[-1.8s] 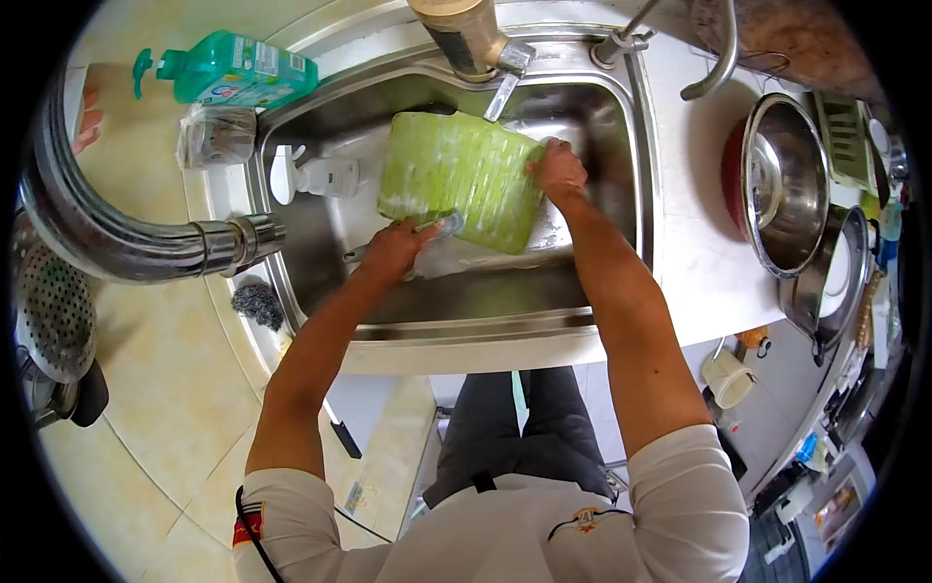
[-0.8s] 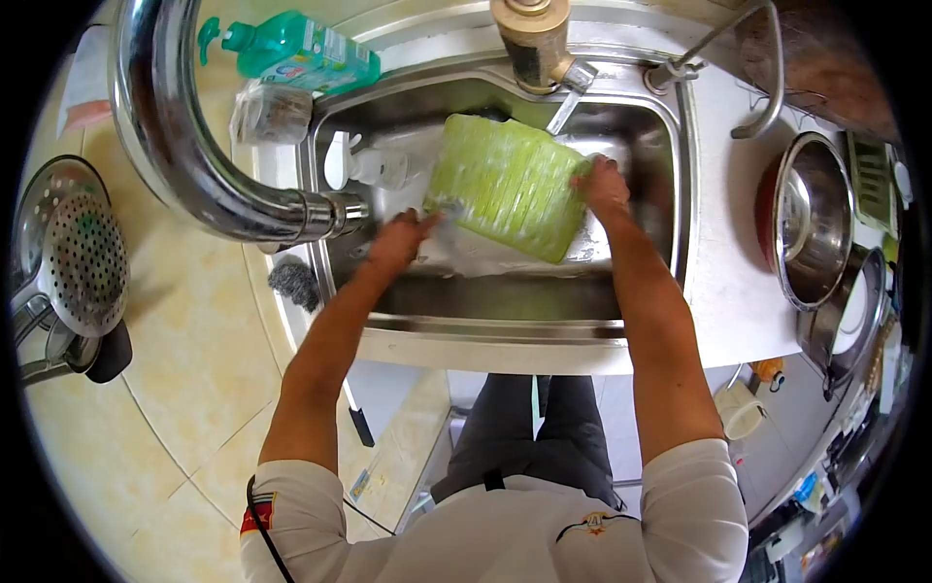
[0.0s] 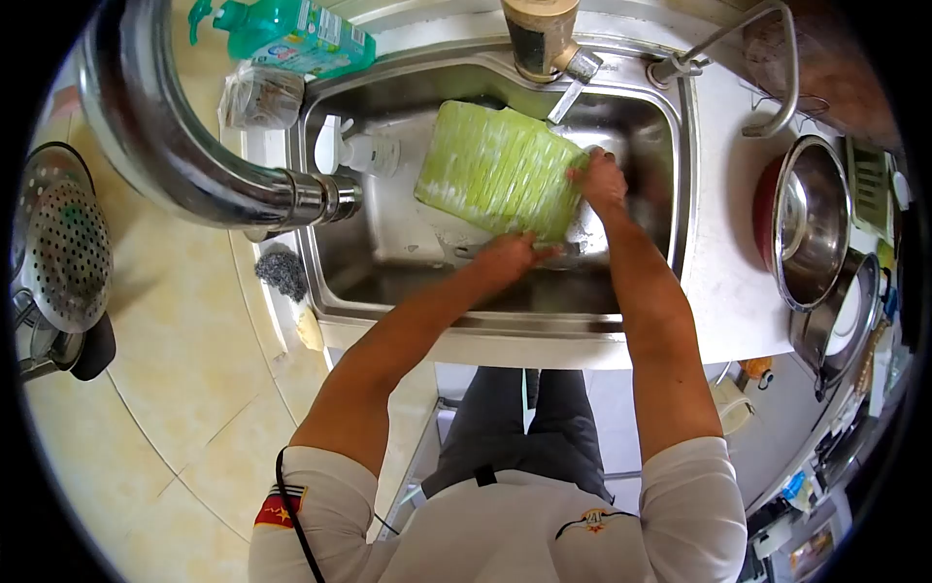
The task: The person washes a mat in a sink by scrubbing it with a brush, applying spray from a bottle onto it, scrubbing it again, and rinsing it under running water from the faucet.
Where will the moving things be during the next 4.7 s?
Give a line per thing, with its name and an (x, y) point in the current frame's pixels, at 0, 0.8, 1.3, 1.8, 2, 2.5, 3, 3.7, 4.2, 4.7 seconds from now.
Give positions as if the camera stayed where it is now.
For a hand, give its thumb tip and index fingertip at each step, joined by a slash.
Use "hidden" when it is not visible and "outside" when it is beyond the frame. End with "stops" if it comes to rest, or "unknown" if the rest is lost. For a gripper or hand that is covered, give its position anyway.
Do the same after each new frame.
green ribbed mat: (498, 171) (497, 174) (518, 192) (505, 196) (490, 193) (501, 187) stops
grey-blue scrub brush: (550, 251) (406, 219) (483, 161) (452, 196) (468, 171) (435, 210) (418, 188) (416, 187) (422, 182) (420, 178)
left hand: (524, 259)/(551, 244) (403, 239)/(418, 213) (478, 195)/(478, 157) (451, 221)/(442, 191) (487, 199)/(460, 175) (507, 271)/(497, 238) (518, 280)/(503, 230) (522, 284)/(505, 232) (511, 249)/(502, 224) (476, 235)/(470, 208)
right hand: (570, 173)/(594, 155) (571, 173)/(594, 157) (593, 196)/(601, 180) (524, 206)/(518, 163) (479, 184)/(478, 184) (458, 214)/(432, 197) (435, 199)/(411, 178) (442, 189)/(410, 181) (438, 193)/(421, 168) (437, 192)/(424, 166)

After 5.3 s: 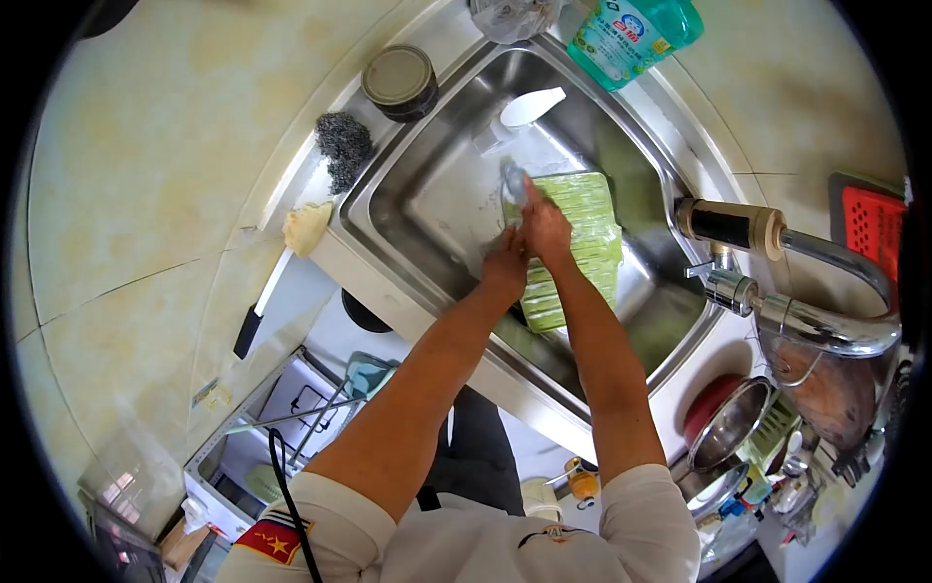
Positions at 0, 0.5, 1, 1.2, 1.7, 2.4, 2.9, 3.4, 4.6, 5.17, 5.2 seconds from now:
grey-blue scrub brush: (518, 187) (512, 203) (518, 194) (503, 207) (513, 204) (576, 184) (560, 182) (577, 197) (580, 200) (529, 202) (538, 199)
left hand: (516, 287)/(528, 243) (514, 295)/(527, 249) (516, 282)/(526, 250) (514, 284)/(524, 255) (515, 309)/(525, 259) (520, 261)/(526, 228) (523, 282)/(525, 233) (527, 289)/(527, 236) unknown
right hand: (525, 213)/(529, 178) (521, 223)/(525, 193) (527, 214)/(528, 183) (519, 226)/(516, 193) (525, 224)/(529, 192) (578, 210)/(585, 180) (563, 210)/(565, 180) (581, 223)/(586, 194) (578, 221)/(591, 194) (550, 221)/(549, 193) (551, 224)/(548, 195)

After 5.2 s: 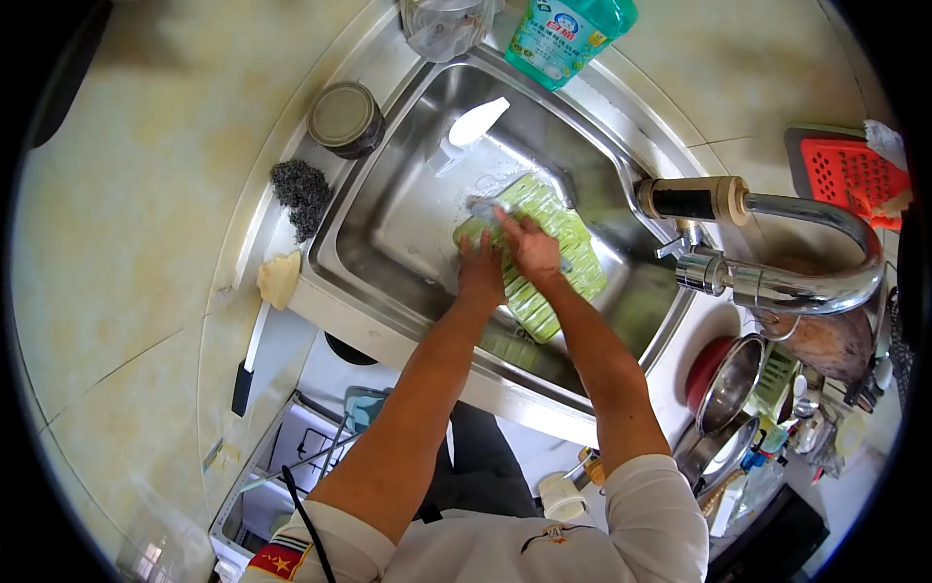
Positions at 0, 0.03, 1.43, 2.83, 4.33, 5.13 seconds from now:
grey-blue scrub brush: (491, 213) (498, 208) (531, 191) (511, 203) (545, 199) (575, 243)
right hand: (515, 227)/(508, 200) (516, 229)/(508, 203) (531, 213)/(535, 185) (526, 221)/(522, 194) (554, 222)/(559, 194) (570, 264)/(583, 239)

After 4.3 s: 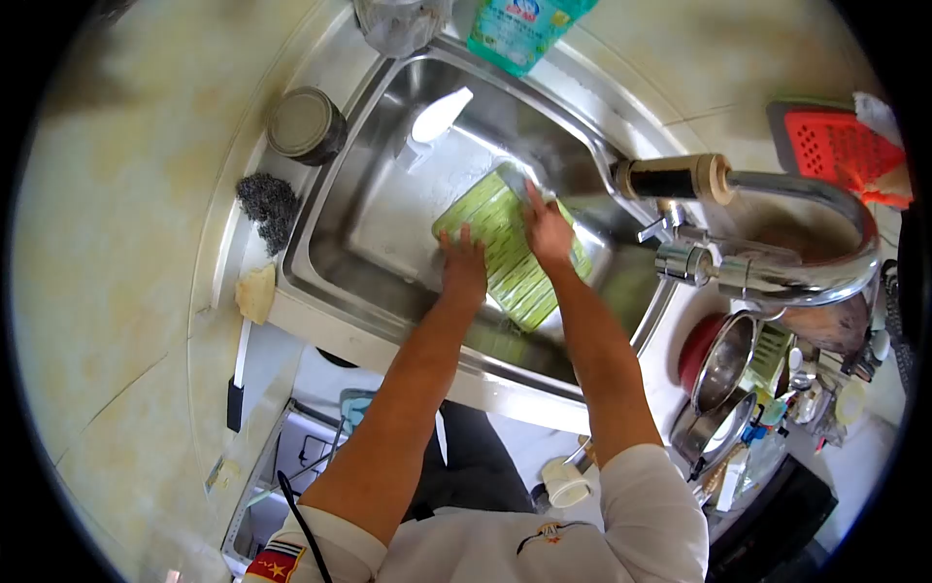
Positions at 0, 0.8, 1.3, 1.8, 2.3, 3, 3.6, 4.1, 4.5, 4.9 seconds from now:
green ribbed mat: (511, 245) (509, 245) (511, 245) (511, 241) (517, 259) (516, 272) (518, 274) (510, 269) stops
grey-blue scrub brush: (520, 188) (553, 229) (500, 218) (461, 230) (470, 282) (500, 218) (517, 218) (577, 248) (577, 273) (587, 302)
white spray bottle: (430, 130) (430, 130) (430, 130) (430, 130) (430, 130) (430, 130) (430, 130) (430, 130) (430, 130) (444, 160)
left hand: (482, 291)/(481, 239) (481, 298)/(478, 242) (456, 269)/(451, 253) (421, 223)/(426, 219) (448, 231)/(438, 229) (464, 250)/(453, 248) (468, 253)/(458, 246) (463, 243)/(455, 242) (445, 156)/(399, 113) (469, 170)/(490, 125)
right hand: (531, 211)/(534, 181) (551, 252)/(562, 225) (504, 240)/(509, 215) (468, 254)/(472, 227) (485, 299)/(480, 272) (524, 241)/(534, 213) (520, 241)/(533, 213) (597, 266)/(594, 246) (582, 267)/(590, 251) (544, 254)/(543, 239)

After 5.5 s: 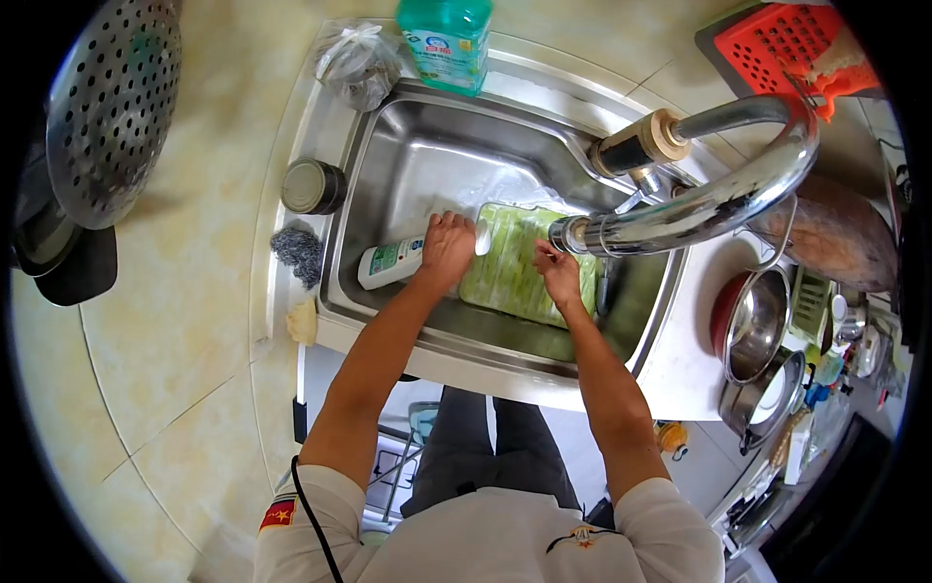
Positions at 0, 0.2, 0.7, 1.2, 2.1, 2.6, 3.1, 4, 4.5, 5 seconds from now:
grey-blue scrub brush: (604, 286) (604, 286) (604, 286) (609, 267) (588, 263) (585, 267) (557, 228) (523, 215) (578, 219) (493, 223)
white spray bottle: (414, 254) (414, 253) (417, 255) (425, 246) (455, 239) (455, 241) (426, 179) stops
left hand: (462, 242)/(462, 232) (464, 238)/(464, 229) (465, 239)/(467, 229) (468, 237)/(471, 217) (508, 236)/(516, 225) (513, 236)/(520, 213) (459, 190)/(440, 150) (481, 278)/(490, 230) (479, 268)/(489, 231) (478, 268)/(488, 235)
right hand: (539, 255)/(536, 246) (547, 258)/(544, 252) (564, 269)/(561, 258) (604, 274)/(617, 253) (580, 263)/(588, 258) (578, 265)/(590, 249) (550, 251)/(558, 236) (531, 243)/(541, 217) (568, 248)/(574, 221) (511, 245)/(516, 219)

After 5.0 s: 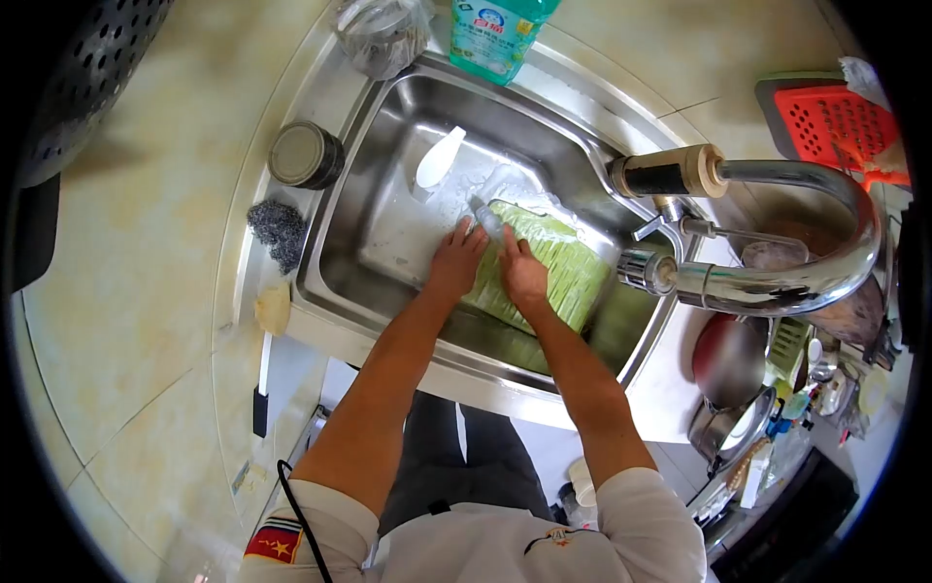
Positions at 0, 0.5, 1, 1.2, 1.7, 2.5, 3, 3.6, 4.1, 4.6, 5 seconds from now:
green ribbed mat: (533, 268) (533, 265) (534, 266) (529, 267) (532, 266) (532, 264) (529, 262) (529, 258) (524, 256) (514, 254) (521, 257)
grey-blue scrub brush: (491, 223) (517, 184) (489, 201) (572, 228) (530, 220) (522, 249) (561, 242) (558, 268) (589, 282) (576, 282) (579, 287)
left hand: (468, 268)/(484, 235) (467, 266)/(485, 234) (468, 262)/(484, 233) (470, 262)/(485, 233) (470, 263)/(486, 233) (463, 266)/(485, 230) (459, 266)/(481, 220) (455, 246)/(471, 216) (458, 239)/(466, 210) (448, 235)/(458, 205) (456, 253)/(457, 227)
right hand: (509, 249)/(517, 222) (523, 215)/(533, 187) (511, 231)/(506, 202) (573, 253)/(578, 226) (543, 249)/(548, 222) (529, 276)/(543, 254) (549, 275)/(556, 250) (561, 296)/(573, 272) (576, 292)/(587, 294) (569, 306)/(587, 287) (575, 312)/(588, 287)

